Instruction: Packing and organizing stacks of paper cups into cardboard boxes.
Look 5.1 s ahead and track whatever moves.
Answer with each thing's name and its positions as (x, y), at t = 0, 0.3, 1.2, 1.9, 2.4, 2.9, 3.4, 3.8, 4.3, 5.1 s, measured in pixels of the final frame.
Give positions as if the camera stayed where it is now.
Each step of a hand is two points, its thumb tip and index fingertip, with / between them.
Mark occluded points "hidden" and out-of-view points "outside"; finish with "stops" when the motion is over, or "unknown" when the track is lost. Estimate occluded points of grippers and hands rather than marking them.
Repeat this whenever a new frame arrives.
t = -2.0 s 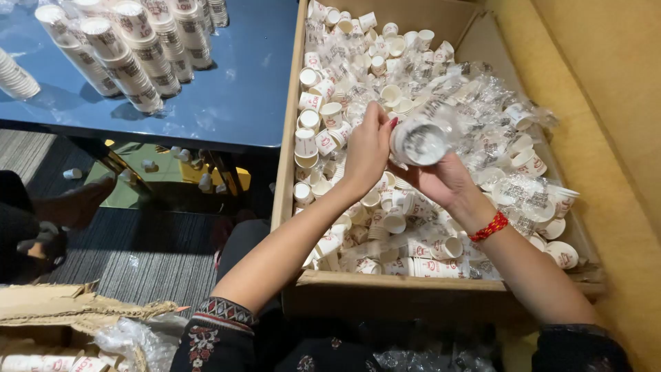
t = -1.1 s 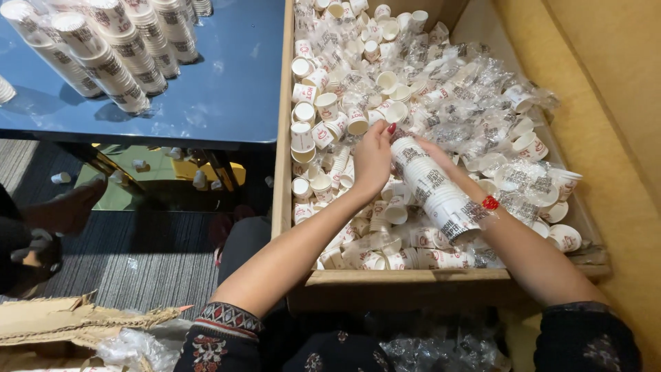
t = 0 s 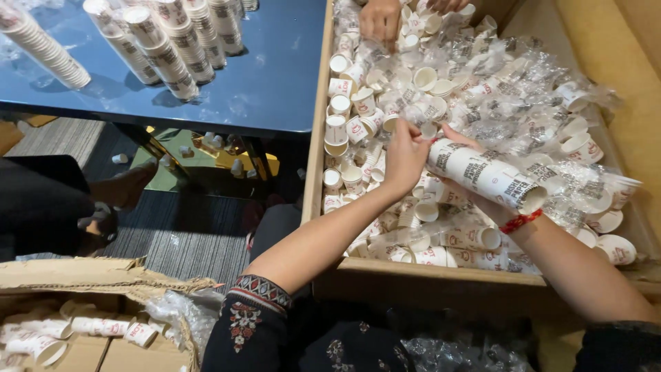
plastic-wrapped stack of paper cups: (485, 176) (484, 171) (480, 123) (203, 57) (212, 60) stops
left hand: (428, 140)/(420, 142) (425, 144)/(431, 144) (463, 156)/(458, 116) (228, 81)/(188, 76) (253, 101)/(231, 87) unknown
right hand: (447, 124)/(432, 137) (443, 122)/(429, 130) (451, 151)/(445, 155) (418, 166)/(410, 169) (401, 184)/(399, 184) (368, 149)/(366, 140) (336, 139)/(338, 120) (385, 165)/(380, 144) (412, 192)/(400, 150) (380, 236)/(353, 219)

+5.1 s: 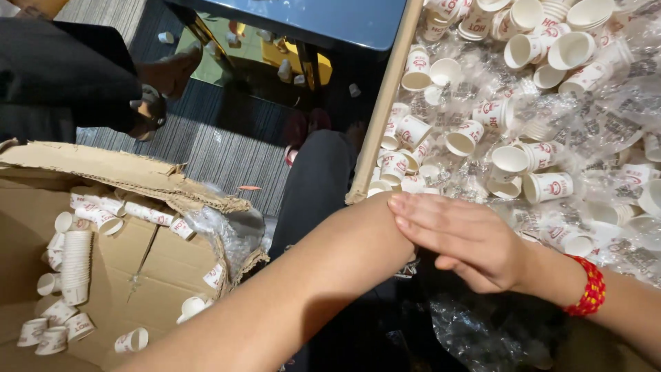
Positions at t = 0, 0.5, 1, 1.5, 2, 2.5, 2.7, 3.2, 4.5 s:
tall stack of nested paper cups: hidden hidden hidden hidden hidden (465, 111) (447, 167) (451, 173) (445, 172)
left hand: (355, 110)/(360, 104) (317, 193)/(323, 186) (413, 90)/(426, 79) unknown
right hand: (437, 257)/(403, 216) (414, 299)/(390, 293) (407, 269)/(377, 239) (433, 159)/(418, 137) (466, 142)/(454, 124) (470, 132)/(481, 97) (461, 164)/(468, 133) (483, 127)/(474, 118) (491, 163)/(485, 159)

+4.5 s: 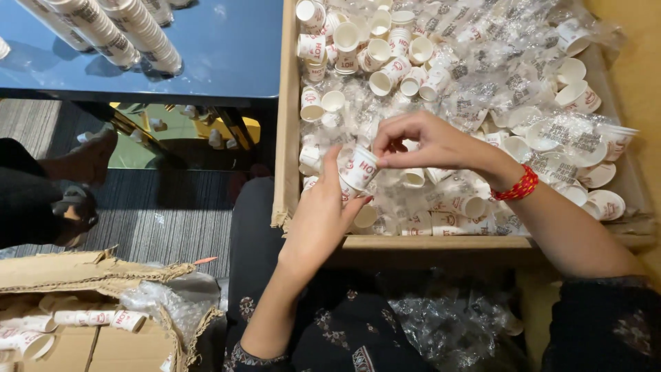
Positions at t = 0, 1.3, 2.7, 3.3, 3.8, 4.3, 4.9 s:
tall stack of nested paper cups: (353, 178) (376, 170) (367, 179) (368, 180) (371, 185) (370, 186) (363, 190)
left hand: (368, 196)/(340, 147) (353, 197)/(358, 134) (364, 203)/(372, 153) (358, 203)/(369, 148) (366, 209)/(369, 156) (368, 206)/(368, 153) (364, 212)/(359, 157)
right hand: (383, 163)/(380, 162) (376, 170)/(372, 153) (398, 140)/(391, 133) (382, 158)/(373, 150) (407, 184)/(403, 162) (390, 194)/(389, 165) (412, 86)/(401, 81)

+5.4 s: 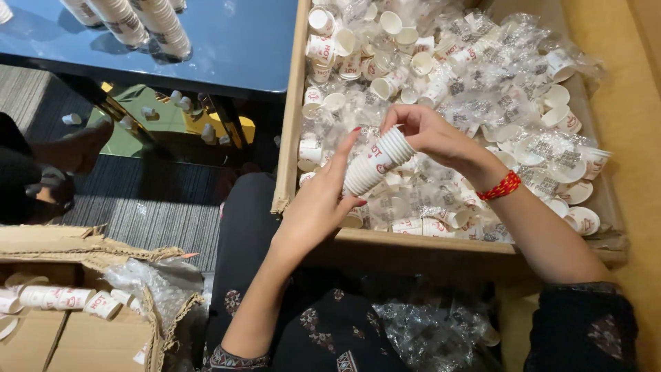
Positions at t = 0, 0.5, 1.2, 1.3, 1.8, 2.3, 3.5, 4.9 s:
tall stack of nested paper cups: (370, 168) (366, 183) (363, 180) (362, 180) (355, 179) (363, 180) (365, 180) (370, 174)
left hand: (361, 199)/(349, 127) (365, 214)/(369, 146) (368, 206)/(359, 140) (366, 207)/(358, 141) (358, 209)/(351, 134) (363, 210)/(363, 145) (358, 209)/(362, 138) (356, 211)/(369, 136)
right hand: (389, 148)/(387, 136) (377, 151)/(378, 156) (388, 157)/(390, 146) (393, 144)/(396, 139) (370, 159)/(368, 163) (403, 143)/(402, 134) (408, 103)/(403, 85) (443, 147)/(447, 133)

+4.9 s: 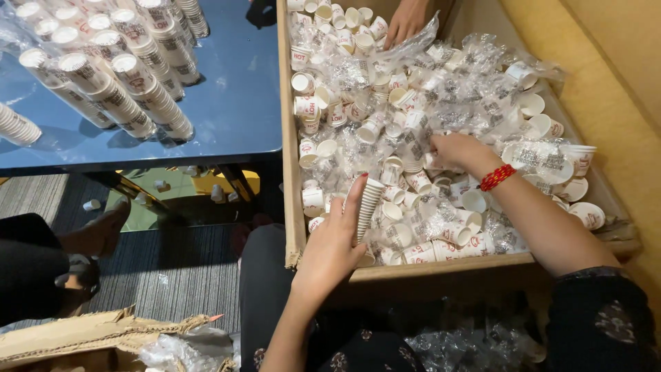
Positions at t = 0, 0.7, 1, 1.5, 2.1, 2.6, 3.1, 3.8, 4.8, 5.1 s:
tall stack of nested paper cups: (367, 209) (373, 215) (381, 218) (384, 204) (224, 191) (196, 115) (214, 107) (223, 112) (221, 113) (220, 119)
short stack of paper cups: hidden (445, 158) (423, 148) hidden hidden hidden hidden hidden hidden hidden
left hand: (361, 245)/(359, 175) (359, 249)/(363, 180) (361, 251)/(372, 182) (362, 244)/(370, 184) (181, 201)/(177, 176) (219, 108)/(187, 103) (242, 113)/(210, 101) (242, 112)/(212, 106) (250, 143)/(208, 131) (242, 169)/(186, 164)
right hand: (434, 166)/(435, 152) (434, 169)/(438, 148) (416, 124)/(413, 150) (382, 172)/(373, 165) (282, 207)/(261, 171) (238, 156)/(224, 120) (207, 127)/(202, 78) (205, 81)/(202, 62) (389, 220)/(387, 211) (363, 219)/(365, 185)

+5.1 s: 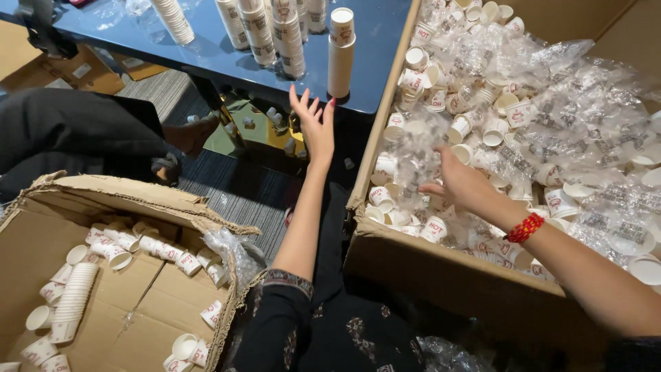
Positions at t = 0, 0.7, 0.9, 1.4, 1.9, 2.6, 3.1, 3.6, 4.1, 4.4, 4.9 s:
tall stack of nested paper cups: (341, 54) (341, 54) (341, 54) (341, 54) (341, 54) (341, 54) (341, 54) (341, 54) (341, 54) (341, 54) (349, 64)
clear printed plastic sleeve: (421, 155) (437, 134) (441, 141) (494, 104) (488, 142) (408, 223) (290, 220) outside (370, 5) (367, 13) (357, 48)
left hand: (340, 105)/(299, 83) (389, 133)/(383, 104) (400, 135)/(389, 100) (421, 168)/(419, 132) (396, 141)/(389, 112) (386, 160)/(397, 149) (315, 126)/(319, 132) (305, 33)/(307, 40) (331, 28)/(331, 34) (331, 33)/(329, 42) (330, 83)/(328, 85)
right hand: (426, 192)/(441, 164) (451, 150)/(449, 143) (458, 148)/(456, 141) (500, 111)/(503, 108) (482, 151)/(479, 142) (397, 167)/(385, 166) (331, 151)/(335, 153) (342, 35)/(337, 28) (365, 30)/(361, 20) (372, 38)/(363, 23) (346, 80)/(346, 83)

